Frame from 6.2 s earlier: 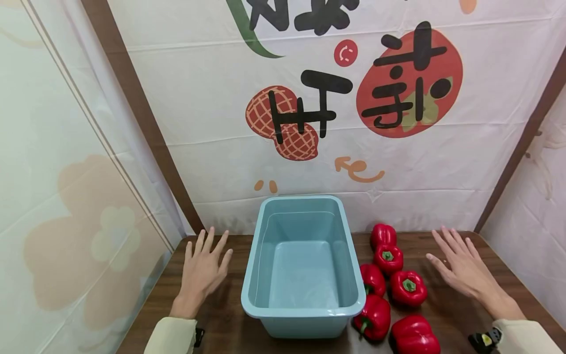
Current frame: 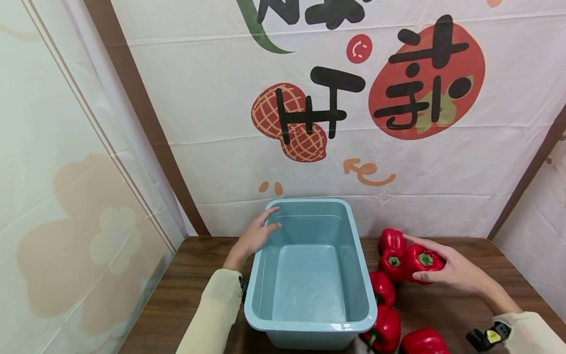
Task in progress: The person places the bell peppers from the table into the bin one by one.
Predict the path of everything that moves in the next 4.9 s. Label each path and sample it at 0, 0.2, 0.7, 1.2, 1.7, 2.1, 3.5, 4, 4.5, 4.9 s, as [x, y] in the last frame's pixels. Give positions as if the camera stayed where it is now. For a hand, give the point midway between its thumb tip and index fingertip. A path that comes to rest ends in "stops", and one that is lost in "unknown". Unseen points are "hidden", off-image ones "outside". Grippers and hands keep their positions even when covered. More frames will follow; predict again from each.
small red bell pepper: [424, 264] [424, 260] [421, 252] [412, 245] [404, 238] [399, 235] [369, 237] [353, 246] [343, 253] [341, 258]
right hand: [400, 254] [400, 250] [397, 241] [391, 232] [386, 227] [379, 224] [351, 225] [334, 235] [323, 244] [319, 250]

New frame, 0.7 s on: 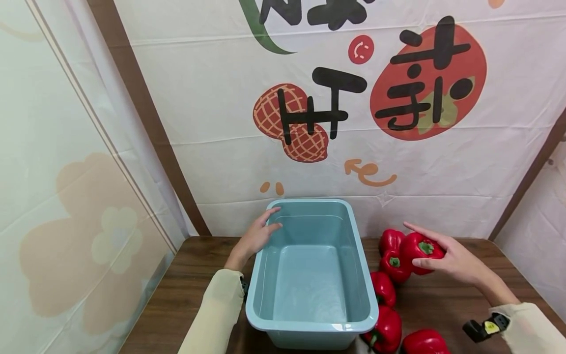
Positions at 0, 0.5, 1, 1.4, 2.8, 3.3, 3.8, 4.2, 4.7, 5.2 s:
small red bell pepper: [422, 253] [414, 245] [405, 238] [401, 236] [371, 237] [355, 246] [345, 253] [342, 258] [339, 264] [336, 265]
right hand: [398, 241] [392, 233] [387, 227] [380, 224] [352, 226] [336, 235] [325, 245] [321, 250] [316, 257] [313, 259]

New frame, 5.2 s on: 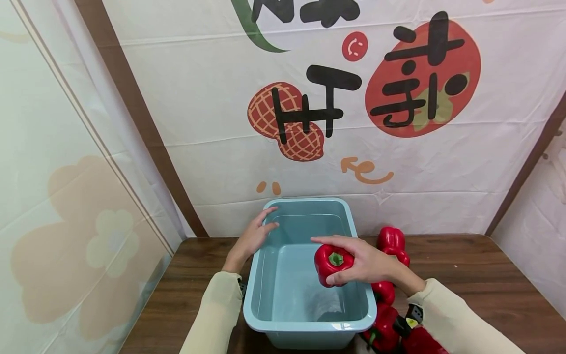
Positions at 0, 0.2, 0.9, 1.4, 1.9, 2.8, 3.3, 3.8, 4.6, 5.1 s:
small red bell pepper: [333, 265] [332, 265] [332, 264] [331, 261] [330, 262] [301, 300] stops
right hand: [310, 259] [309, 260] [307, 261] [306, 258] [306, 258] [336, 247] [376, 250] [396, 269] [405, 297] [403, 307]

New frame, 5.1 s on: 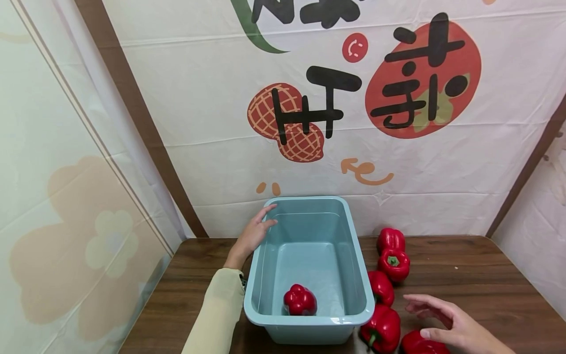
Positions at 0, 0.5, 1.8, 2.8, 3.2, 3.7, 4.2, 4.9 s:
long red bell pepper: [424, 344] [424, 344] [423, 340] [425, 332] [426, 325] [424, 316] [420, 307] [416, 297]
right hand: [403, 308] [397, 316] [395, 323] [397, 314] [400, 306] [399, 297] [394, 284] [390, 276]

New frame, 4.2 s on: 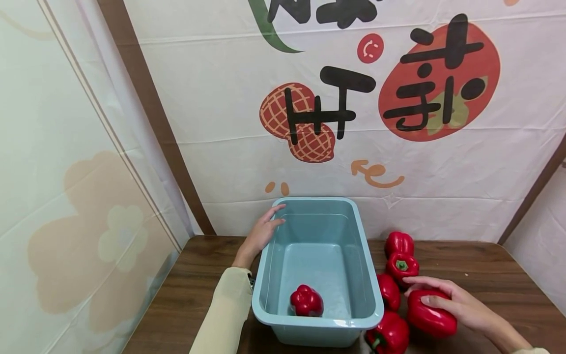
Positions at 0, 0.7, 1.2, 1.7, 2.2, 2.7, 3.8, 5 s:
long red bell pepper: [432, 313] [428, 302] [425, 298] [422, 289] [421, 284] [420, 281] [417, 273] [411, 263]
right hand: [404, 288] [400, 279] [398, 277] [394, 268] [393, 264] [394, 260] [391, 252] [386, 241]

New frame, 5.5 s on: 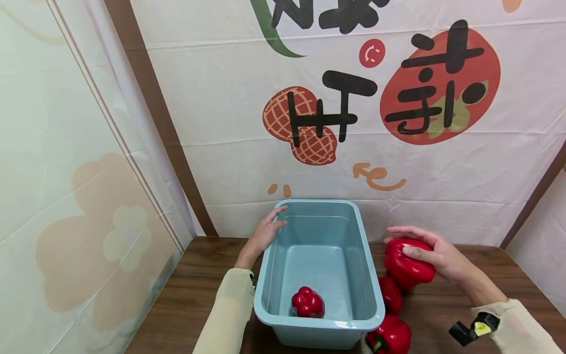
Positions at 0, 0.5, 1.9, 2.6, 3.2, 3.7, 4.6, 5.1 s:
long red bell pepper: [409, 261] [404, 255] [387, 249] [369, 252] [356, 254] [351, 256] [347, 267] [346, 265]
right hand: [386, 240] [380, 235] [364, 230] [345, 233] [331, 238] [324, 241] [319, 252] [318, 251]

